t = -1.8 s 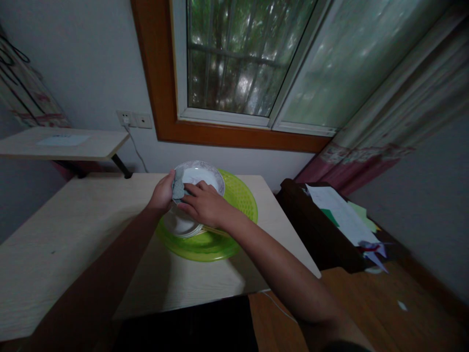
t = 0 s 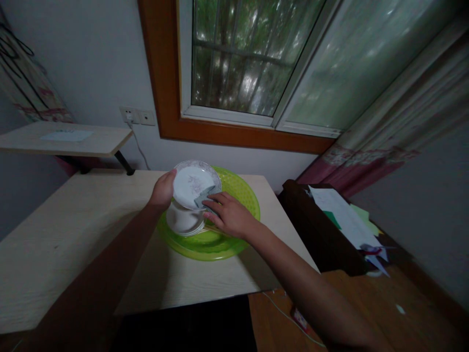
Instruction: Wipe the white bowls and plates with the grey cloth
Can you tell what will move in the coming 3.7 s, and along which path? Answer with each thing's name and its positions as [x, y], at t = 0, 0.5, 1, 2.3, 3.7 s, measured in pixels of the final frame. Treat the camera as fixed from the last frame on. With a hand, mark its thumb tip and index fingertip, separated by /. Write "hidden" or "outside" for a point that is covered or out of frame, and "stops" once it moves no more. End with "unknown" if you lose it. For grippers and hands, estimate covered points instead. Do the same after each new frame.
white floral plate: [196, 186] [199, 186] [198, 192] [194, 182] [197, 175]
grey cloth: [205, 198] [183, 193] [195, 171] [215, 184] [210, 185]
right hand: [204, 216]/[203, 204] [185, 208]/[177, 201] [193, 188]/[191, 177] [223, 196]/[211, 192] [218, 193]/[209, 189]

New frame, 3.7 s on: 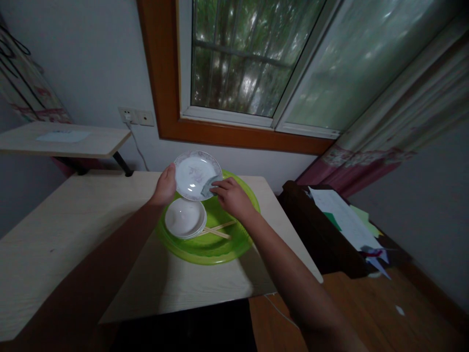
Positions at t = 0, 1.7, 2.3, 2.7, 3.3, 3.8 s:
white floral plate: [197, 176] hidden [204, 185] [202, 185] [204, 183] [200, 186]
grey cloth: [210, 187] [200, 194] [190, 175] [218, 179] [191, 196] [199, 172]
right hand: [218, 195]/[209, 191] [208, 200]/[201, 199] [196, 184]/[188, 174] [220, 185]/[218, 185] [199, 196]/[185, 196] [206, 176]/[200, 169]

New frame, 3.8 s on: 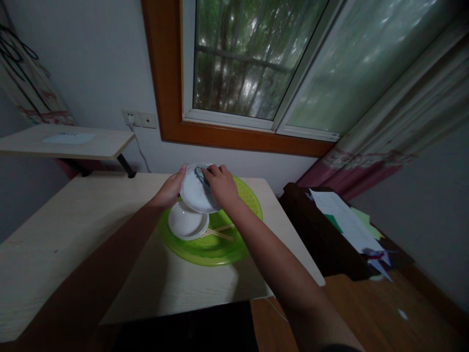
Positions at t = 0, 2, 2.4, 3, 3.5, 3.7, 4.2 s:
grey cloth: [202, 174] [197, 198] [191, 193] [208, 175] [223, 204] [238, 197] [231, 204]
left hand: [187, 166]/[197, 174] [184, 169]/[193, 174] [182, 166]/[194, 178] [192, 180]/[193, 179] [189, 179]/[189, 176] [187, 178]/[188, 173] [194, 179]/[194, 175]
right hand: [209, 178]/[202, 170] [206, 205]/[199, 191] [200, 202]/[185, 198] [213, 183]/[208, 179] [233, 203]/[223, 203] [244, 196]/[236, 195] [224, 191]/[223, 193]

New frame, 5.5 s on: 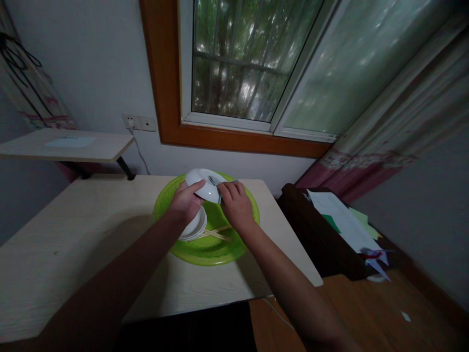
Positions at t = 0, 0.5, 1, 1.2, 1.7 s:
white floral plate: [207, 186] [205, 186] [210, 194] [215, 195] [210, 198]
grey cloth: [218, 187] [225, 187] [218, 174] [204, 178] [220, 179]
left hand: [207, 180]/[204, 171] [196, 188]/[197, 173] [204, 197]/[205, 180] [203, 199]/[205, 182] [205, 200]/[205, 187]
right hand: [222, 197]/[215, 186] [230, 192]/[226, 182] [216, 186]/[215, 171] [200, 195]/[197, 178] [221, 183]/[216, 172]

